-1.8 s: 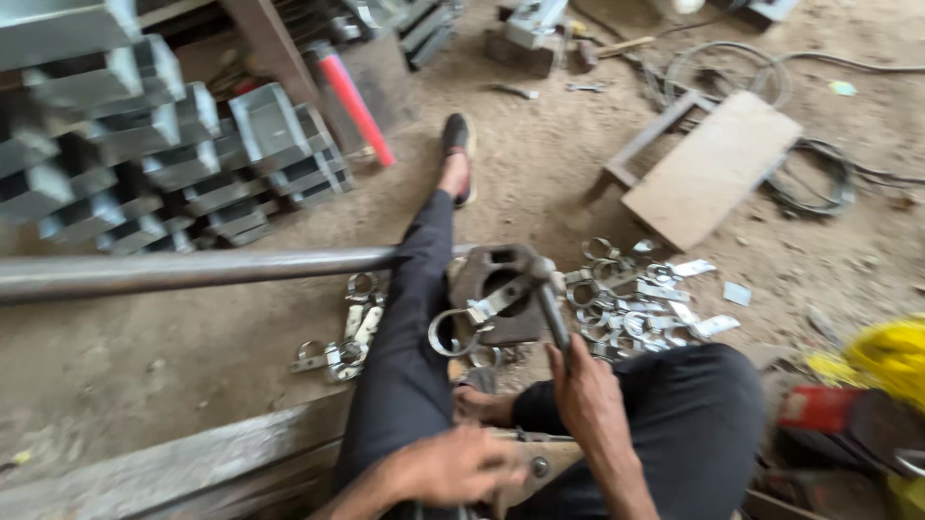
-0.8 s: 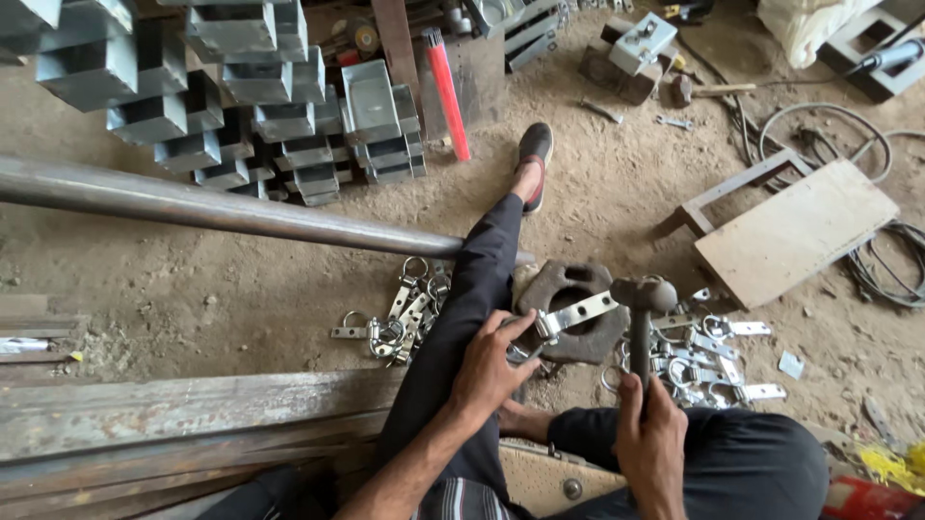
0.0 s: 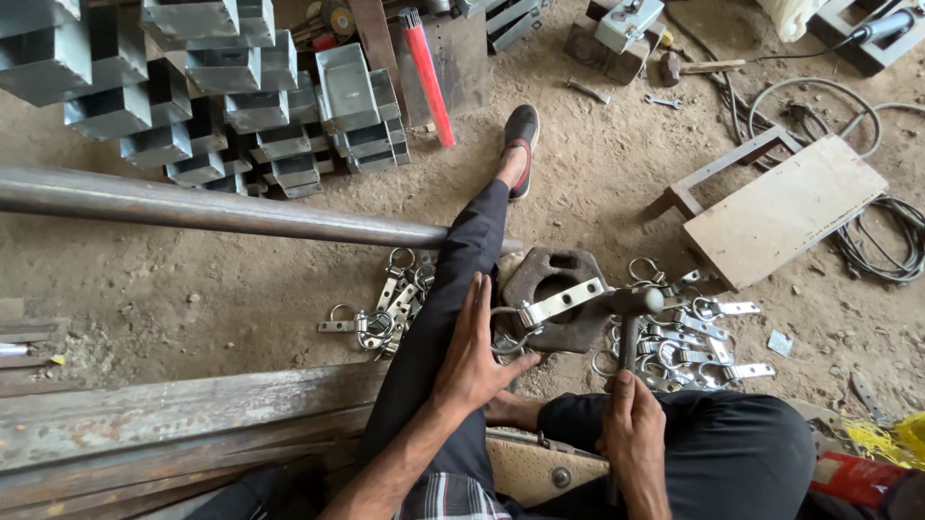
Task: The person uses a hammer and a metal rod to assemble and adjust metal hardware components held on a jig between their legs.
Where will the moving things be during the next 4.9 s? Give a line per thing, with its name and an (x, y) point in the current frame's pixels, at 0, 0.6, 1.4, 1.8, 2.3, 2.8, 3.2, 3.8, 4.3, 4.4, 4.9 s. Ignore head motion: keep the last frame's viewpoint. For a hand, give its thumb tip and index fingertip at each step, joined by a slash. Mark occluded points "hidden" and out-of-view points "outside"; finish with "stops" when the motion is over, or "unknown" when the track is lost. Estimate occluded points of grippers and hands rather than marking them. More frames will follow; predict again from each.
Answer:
ball-peen hammer with metal handle: (629, 339) (618, 336) (615, 342) (616, 346) (614, 343) (616, 343) (617, 340) (617, 341) (613, 342) (614, 342) (594, 345)
left hand: (540, 359)/(483, 278) (482, 274)/(414, 208) (530, 371)/(535, 296) (519, 366)/(526, 288) (527, 359)/(519, 283) (525, 354)/(511, 278) (536, 355)/(515, 289) (537, 357)/(507, 305) (539, 341)/(524, 305) (540, 338)/(527, 306) (546, 339)/(533, 311)
right hand: (624, 374)/(605, 394) (609, 379)/(610, 388) (597, 380)/(599, 394) (597, 380)/(601, 398) (600, 378)/(598, 394) (600, 375)/(599, 393) (602, 375)/(601, 394) (602, 373)/(599, 386) (604, 373)/(601, 388) (603, 372)/(599, 389) (589, 382)/(592, 403)

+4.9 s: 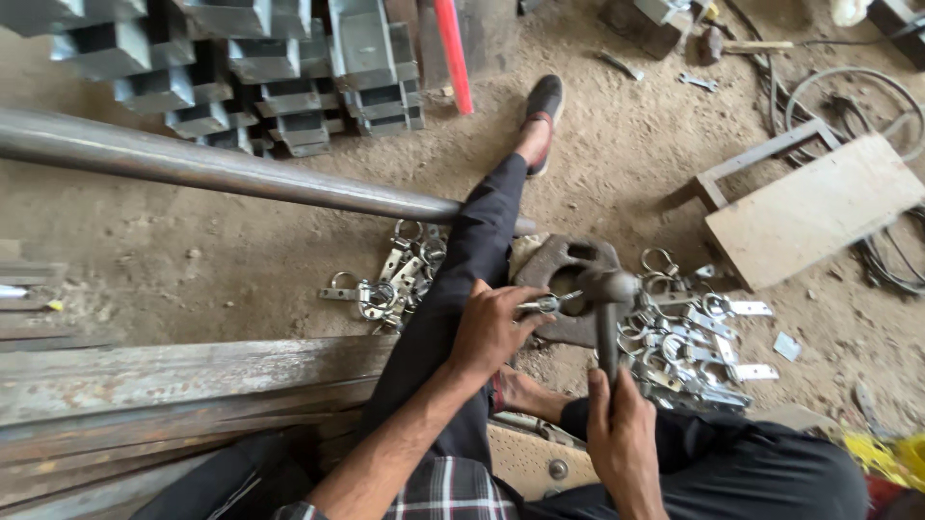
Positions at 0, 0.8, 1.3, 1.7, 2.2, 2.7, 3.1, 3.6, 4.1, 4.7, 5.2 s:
ball-peen hammer with metal handle: (607, 332) (618, 338) (598, 330) (605, 341) (625, 357) (631, 356) (632, 356) (636, 358) (636, 355) (679, 307) (639, 322)
shiny metal strap with ring clamp: (554, 302) (552, 304) (549, 306) (551, 307) (549, 280) (549, 280) (549, 280) (549, 280) (553, 280) (545, 289) (551, 284)
left hand: (557, 321)/(546, 291) (555, 321)/(547, 292) (555, 323)/(546, 294) (558, 312)/(548, 288) (467, 236)/(485, 232) (385, 234)/(466, 201) (382, 223)/(486, 184) (413, 215)/(504, 189) (523, 322)/(520, 264) (516, 330)/(524, 270) (529, 324)/(527, 264)
right hand: (599, 370)/(599, 391) (601, 381)/(597, 400) (593, 370)/(590, 387) (599, 383)/(585, 408) (623, 389)/(593, 406) (625, 386)/(596, 404) (627, 387)/(597, 404) (627, 389)/(600, 410) (639, 380)/(602, 399) (653, 352)/(626, 366) (623, 358)/(615, 374)

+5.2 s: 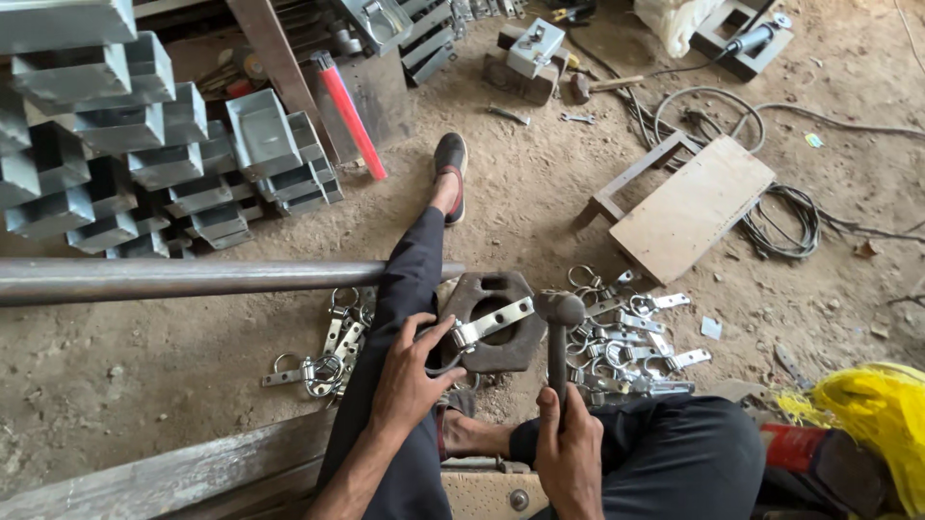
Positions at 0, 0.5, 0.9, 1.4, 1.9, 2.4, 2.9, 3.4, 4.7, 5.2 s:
ball-peen hammer with metal handle: (558, 350) (541, 352) (541, 355) (545, 354) (544, 353) (545, 354) (543, 352) (538, 352) (537, 354) (541, 368)
left hand: (464, 374)/(450, 317) (458, 369)/(450, 315) (460, 370)/(446, 322) (462, 369)/(448, 320) (465, 370)/(451, 318) (463, 366)/(451, 318) (463, 366)/(449, 319) (468, 358)/(454, 314) (482, 354)/(471, 308) (480, 363)/(458, 317)
right hand: (549, 387)/(549, 404) (534, 389)/(541, 388) (535, 395)/(540, 401) (538, 390)/(541, 407) (539, 389)/(541, 403) (537, 392)/(542, 404) (538, 390)/(543, 399) (532, 388)/(547, 395) (531, 398)/(545, 407) (543, 408)/(545, 424)

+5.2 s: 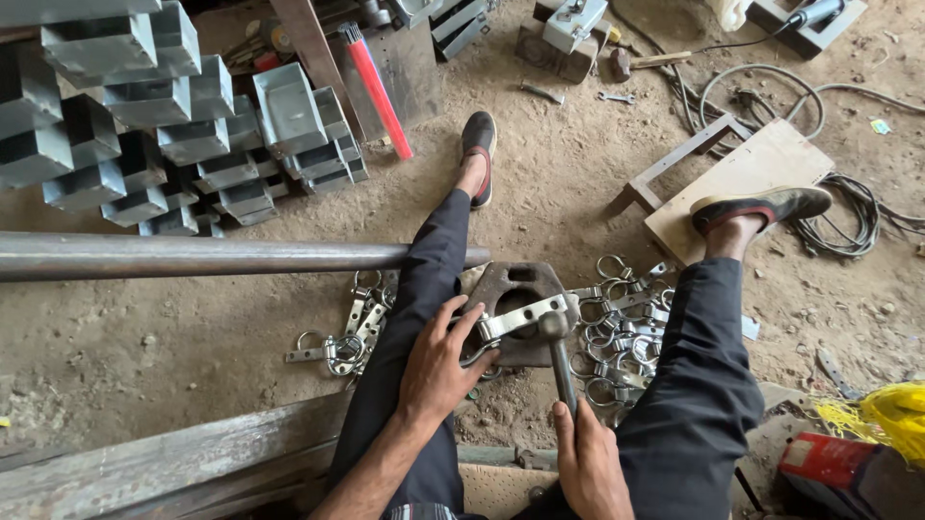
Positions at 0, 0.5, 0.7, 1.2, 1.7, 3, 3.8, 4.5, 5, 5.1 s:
ball-peen hammer with metal handle: (561, 363) (566, 366) (564, 364) (582, 340) (574, 349) (575, 352) (574, 351) (570, 358) (567, 361) (547, 357)
left hand: (498, 354)/(478, 307) (496, 356)/(480, 307) (495, 358)/(479, 308) (496, 359)/(482, 309) (496, 362)/(484, 310) (501, 362)/(473, 309) (500, 361)/(474, 315) (496, 352)/(488, 322) stops
right hand: (561, 404)/(562, 420) (565, 408)/(582, 383) (565, 406)/(585, 360) (567, 383)/(596, 326) (562, 388)/(584, 335) (564, 392)/(587, 337) (564, 392)/(589, 339) (560, 405)/(577, 344) (554, 406)/(572, 345) (552, 403)/(563, 341)

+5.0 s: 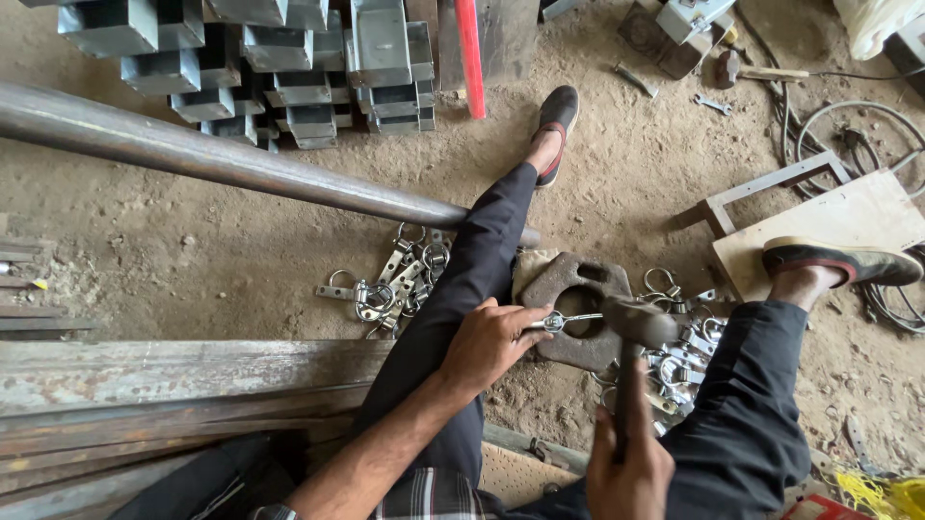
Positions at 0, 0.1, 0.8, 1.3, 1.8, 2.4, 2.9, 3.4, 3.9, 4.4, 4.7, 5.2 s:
ball-peen hammer with metal handle: (630, 368) (604, 358) (622, 378) (625, 381) (615, 382) (612, 380) (614, 377) (614, 352) (619, 353) (613, 351) (660, 336) (664, 378)
shiny metal strap with ring clamp: (559, 321) (554, 322) (556, 299) (560, 311) stops
left hand: (550, 340)/(550, 312) (552, 339)/(551, 311) (534, 299)/(527, 280) (537, 338)/(536, 291) (539, 341)/(537, 294) (540, 341)/(537, 294) (536, 340)/(536, 293) stops
right hand: (603, 409)/(641, 353) (598, 405)/(626, 346) (600, 420)/(640, 374) (600, 417)/(641, 375) (591, 419)/(628, 371) (588, 420)/(627, 371) (599, 421)/(629, 377) (608, 396)/(624, 340) (614, 392)/(633, 348) (608, 394)/(630, 341) (637, 398)/(668, 349) (646, 420)/(680, 383)

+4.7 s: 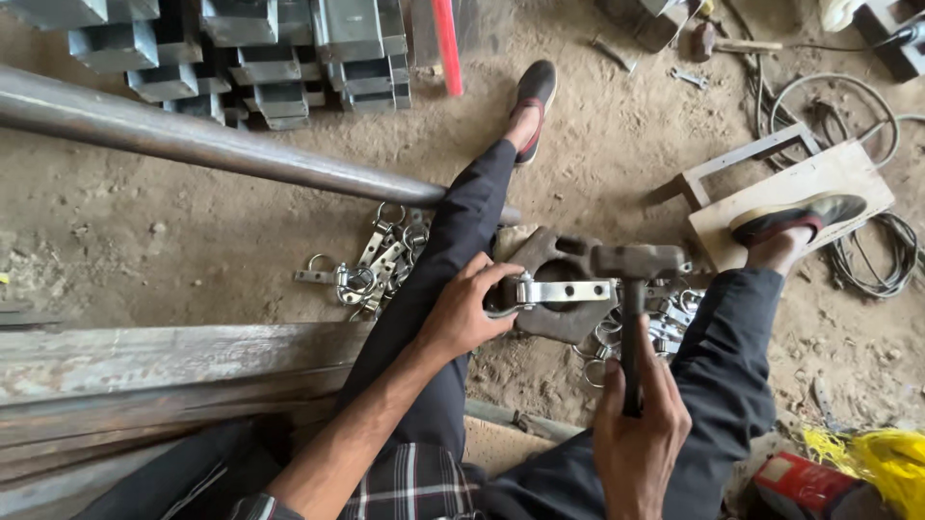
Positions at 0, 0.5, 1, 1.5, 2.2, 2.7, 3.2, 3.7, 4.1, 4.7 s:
ball-peen hammer with metal handle: (633, 311) (638, 353) (644, 350) (583, 319) (619, 330) (629, 365) (610, 344) (593, 365) stops
left hand: (509, 319)/(514, 275) (512, 315)/(510, 273) (519, 307)/(500, 253) (515, 312)/(507, 263) (516, 318)/(507, 268) (516, 323)/(511, 267) (512, 323)/(507, 262) (514, 320)/(510, 261) (517, 319)/(512, 262) (529, 302)/(503, 272)
right hand: (612, 372)/(641, 323) (622, 395)/(654, 357) (629, 396)/(662, 353) (584, 366)/(598, 317) (602, 381)/(625, 336) (615, 406)/(640, 367) (592, 374)/(600, 344) (586, 398)/(597, 363) stops

